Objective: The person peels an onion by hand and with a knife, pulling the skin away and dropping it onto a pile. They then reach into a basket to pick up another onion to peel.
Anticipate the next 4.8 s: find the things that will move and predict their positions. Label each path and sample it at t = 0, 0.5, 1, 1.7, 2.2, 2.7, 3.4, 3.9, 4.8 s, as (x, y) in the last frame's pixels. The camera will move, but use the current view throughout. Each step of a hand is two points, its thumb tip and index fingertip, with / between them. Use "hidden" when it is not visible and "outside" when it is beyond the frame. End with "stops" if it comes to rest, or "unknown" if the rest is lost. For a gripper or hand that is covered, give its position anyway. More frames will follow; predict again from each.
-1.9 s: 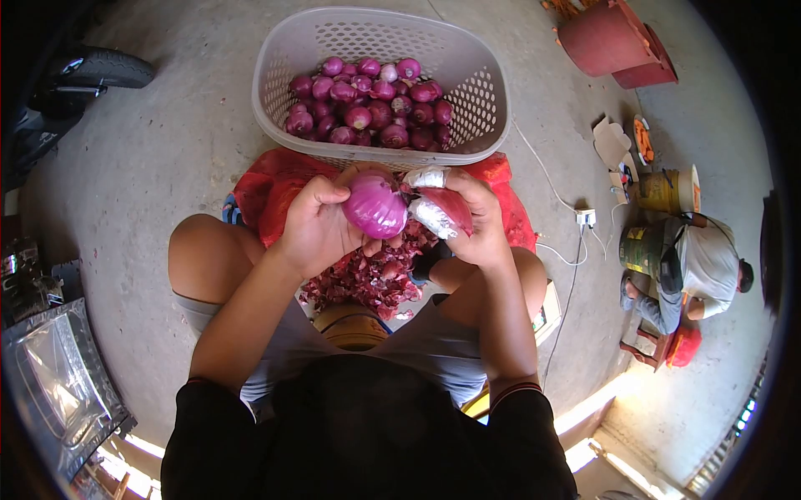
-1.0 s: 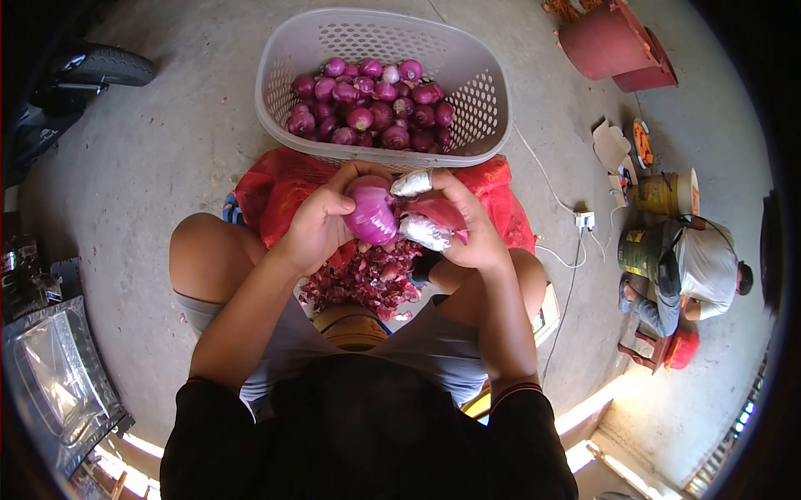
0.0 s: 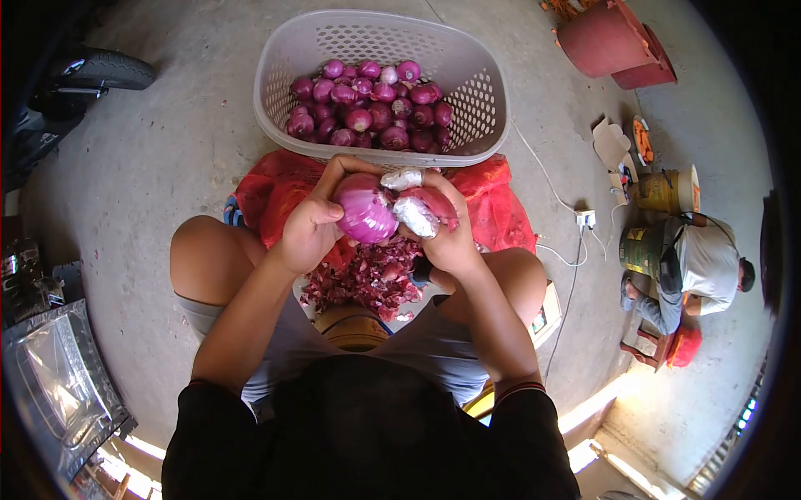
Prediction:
large shiny purple onion: (365, 209) (360, 178) (373, 191) (369, 197) (369, 209) (368, 207) (369, 214) (367, 214) (371, 224)
small knife with blue-black handle: hidden hidden (420, 219) (425, 196) (414, 210) (416, 216) (416, 212) (412, 220) (415, 211)
piece of red onion skin: (429, 204) (415, 225) hidden hidden hidden hidden hidden hidden hidden
left hand: (337, 206)/(375, 173) (335, 174)/(358, 143) (350, 181)/(380, 153) (341, 175)/(384, 165) (342, 183)/(384, 171) (335, 179)/(384, 170) (338, 184)/(387, 179) (339, 184)/(386, 178) (344, 187)/(393, 190)
right hand: (395, 219)/(399, 181) (417, 266)/(421, 200) (416, 245)/(426, 190) (434, 224)/(429, 179) (418, 239)/(406, 194) (425, 242)/(415, 185) (421, 233)/(405, 194) (412, 240)/(403, 192) (414, 237)/(400, 198)

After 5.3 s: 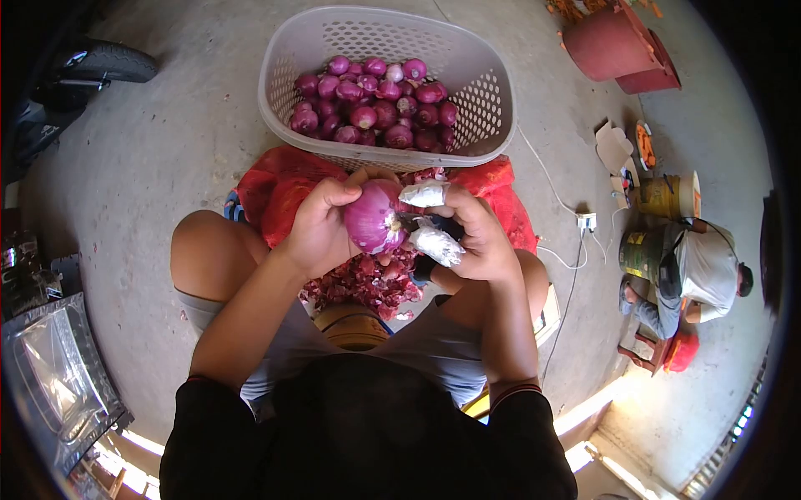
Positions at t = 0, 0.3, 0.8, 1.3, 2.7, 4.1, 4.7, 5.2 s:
large shiny purple onion: (377, 216) (388, 194) (372, 181) (368, 182) (368, 178) (370, 179) (375, 173) (364, 167)
small knife with blue-black handle: (423, 222) (434, 214) (421, 206) (415, 202) (412, 200) (414, 195) (422, 177) (469, 157)
left hand: (346, 180)/(395, 182) (394, 212)/(388, 153) (381, 207)/(378, 145) (383, 208)/(380, 143) (384, 207)/(378, 136) (380, 206)/(377, 138) (388, 201)/(373, 133) (385, 196)/(362, 125)
right hand: (416, 245)/(411, 194) (427, 236)/(436, 185) (425, 231)/(428, 180) (408, 224)/(412, 181) (400, 223)/(413, 173) (407, 218)/(410, 175) (414, 200)/(420, 159) (452, 171)/(463, 141)

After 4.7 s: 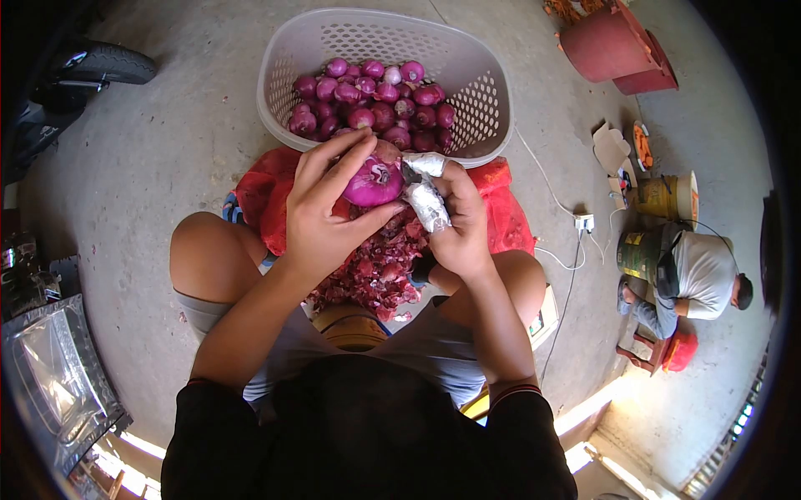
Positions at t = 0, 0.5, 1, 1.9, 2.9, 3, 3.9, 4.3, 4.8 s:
large shiny purple onion: (373, 175) (362, 169) (373, 184) (375, 185) (381, 200) (375, 196) (352, 163) (362, 168) (367, 172)
small knife with blue-black handle: (419, 179) (467, 159) (417, 189) (444, 158) (447, 164) (452, 163) (411, 198) (406, 192) (404, 189)
left hand: (386, 203)/(372, 135) (383, 198)/(360, 128) (384, 206)/(385, 148) (383, 210)/(377, 154) (392, 227)/(386, 180) (388, 226)/(367, 167) (319, 145)/(363, 134) (328, 148)/(375, 136) (332, 149)/(383, 143)
right hand: (412, 201)/(417, 161) (450, 173)/(460, 143) (410, 210)/(417, 165) (433, 179)/(436, 148) (435, 183)/(438, 150) (440, 182)/(441, 150) (393, 208)/(434, 138) (395, 198)/(433, 131) (396, 201)/(408, 148)

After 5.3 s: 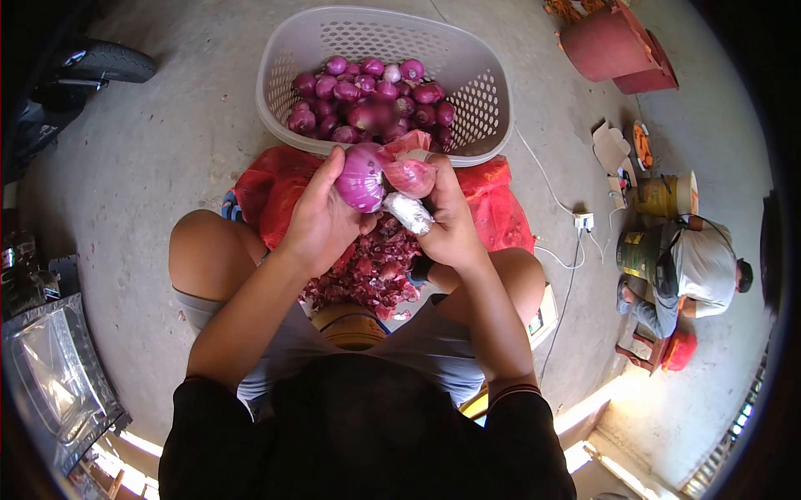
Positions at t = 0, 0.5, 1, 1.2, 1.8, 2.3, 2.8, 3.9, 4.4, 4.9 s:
small knife with blue-black handle: hidden hidden hidden hidden hidden hidden hidden (409, 181) (414, 199) (409, 203)
papery flap of red onion skin: (409, 165) (422, 169) (407, 178) (405, 158) (397, 132) (395, 126) (394, 125) (395, 126) (414, 144) (408, 145)
left hand: (329, 151)/(379, 152) (341, 149)/(393, 168) (329, 149)/(369, 146) (369, 171)/(353, 131) (376, 199)/(355, 132) (375, 203)/(353, 136) (356, 201)/(342, 134) (329, 192)/(342, 130) (314, 155)/(364, 137) (325, 152)/(389, 160)
right hand: (391, 208)/(405, 171) (402, 192)/(410, 164) (428, 199)/(439, 142) (428, 188)/(442, 143) (408, 187)/(408, 159) (413, 181)/(412, 158) (416, 179)/(413, 153) (397, 204)/(408, 164) (397, 216)/(414, 165) (393, 221)/(407, 175)

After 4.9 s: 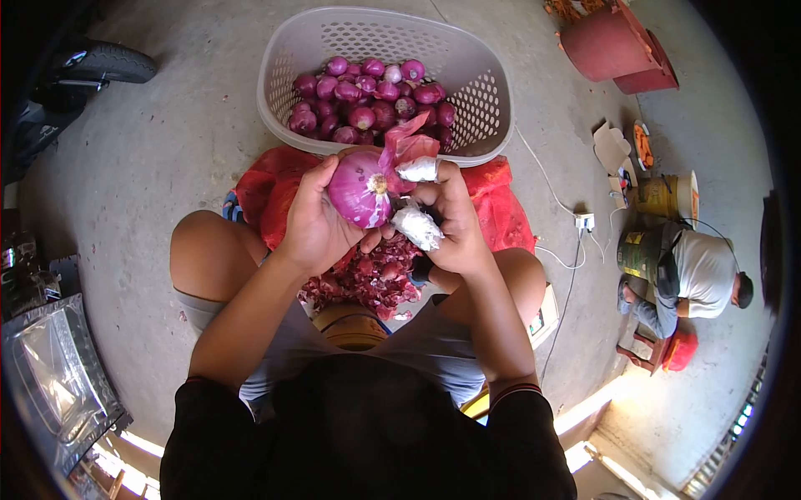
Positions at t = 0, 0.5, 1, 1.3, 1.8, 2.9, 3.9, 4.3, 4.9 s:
large shiny purple onion: (362, 186) (361, 192) (363, 192) (361, 192) (357, 185) (356, 181) (343, 156) (335, 132) (323, 117)
small knife with blue-black handle: (411, 204) (409, 203) (413, 199) (409, 204) (414, 195) (444, 170) (430, 200) (429, 192) (440, 179)
papery flap of red onion skin: (409, 146) (406, 141) (419, 154) (416, 153) (416, 154) (413, 150) (418, 209) (425, 210) hidden
left hand: (326, 153)/(390, 161) (330, 151)/(390, 165) (334, 157)/(384, 158) (333, 160)/(382, 161) (322, 169)/(363, 140) (349, 188)/(365, 142) (319, 140)/(342, 118) (329, 117)/(335, 112) (368, 172)/(368, 155)
right hand: (394, 222)/(409, 176) (391, 223)/(406, 181) (398, 220)/(407, 175) (395, 225)/(406, 177) (402, 213)/(409, 162) (433, 187)/(434, 141) (421, 223)/(434, 187) (428, 220)/(434, 182) (439, 204)/(448, 170)

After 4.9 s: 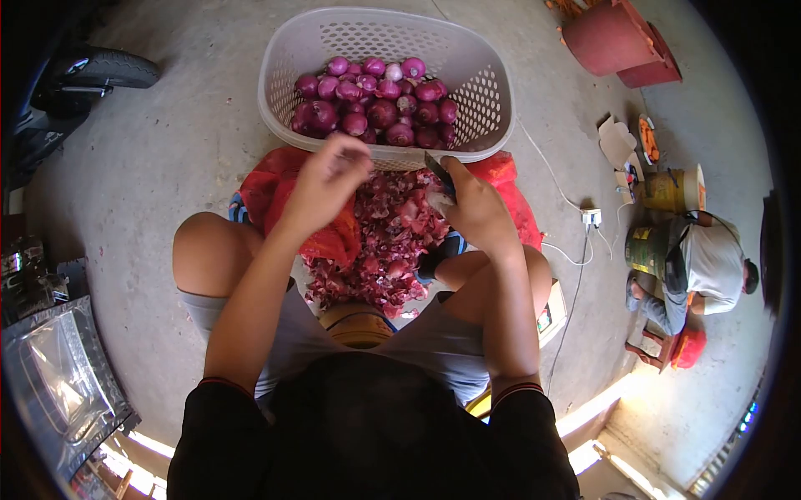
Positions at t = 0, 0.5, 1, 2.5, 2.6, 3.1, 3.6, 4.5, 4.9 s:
small knife with blue-black handle: (439, 174) (440, 179) (428, 180) (424, 191) (423, 191) (416, 191) (423, 197) (434, 183) (454, 189)
dark unpeeled red onion: hidden hidden hidden hidden hidden (366, 202) (391, 238) (395, 210) (392, 203)
red mesh sack: (282, 197) (282, 197) (301, 196) (303, 202) (304, 200) (293, 195) stops
left hand: (367, 168)/(367, 152) (406, 219)/(407, 214) (311, 194)/(308, 186) (323, 194)/(315, 191) (330, 185)/(325, 187) (366, 168)/(372, 168) (401, 224)/(409, 219) (403, 244)/(412, 183) (391, 222)/(410, 176)
right hand: (439, 199)/(447, 165) (431, 207)/(438, 169) (428, 200)/(438, 170) (427, 208)/(431, 178) (425, 209)/(430, 178) (412, 212)/(418, 170) (424, 223)/(422, 185) (422, 220)/(420, 184) (434, 227)/(434, 178)

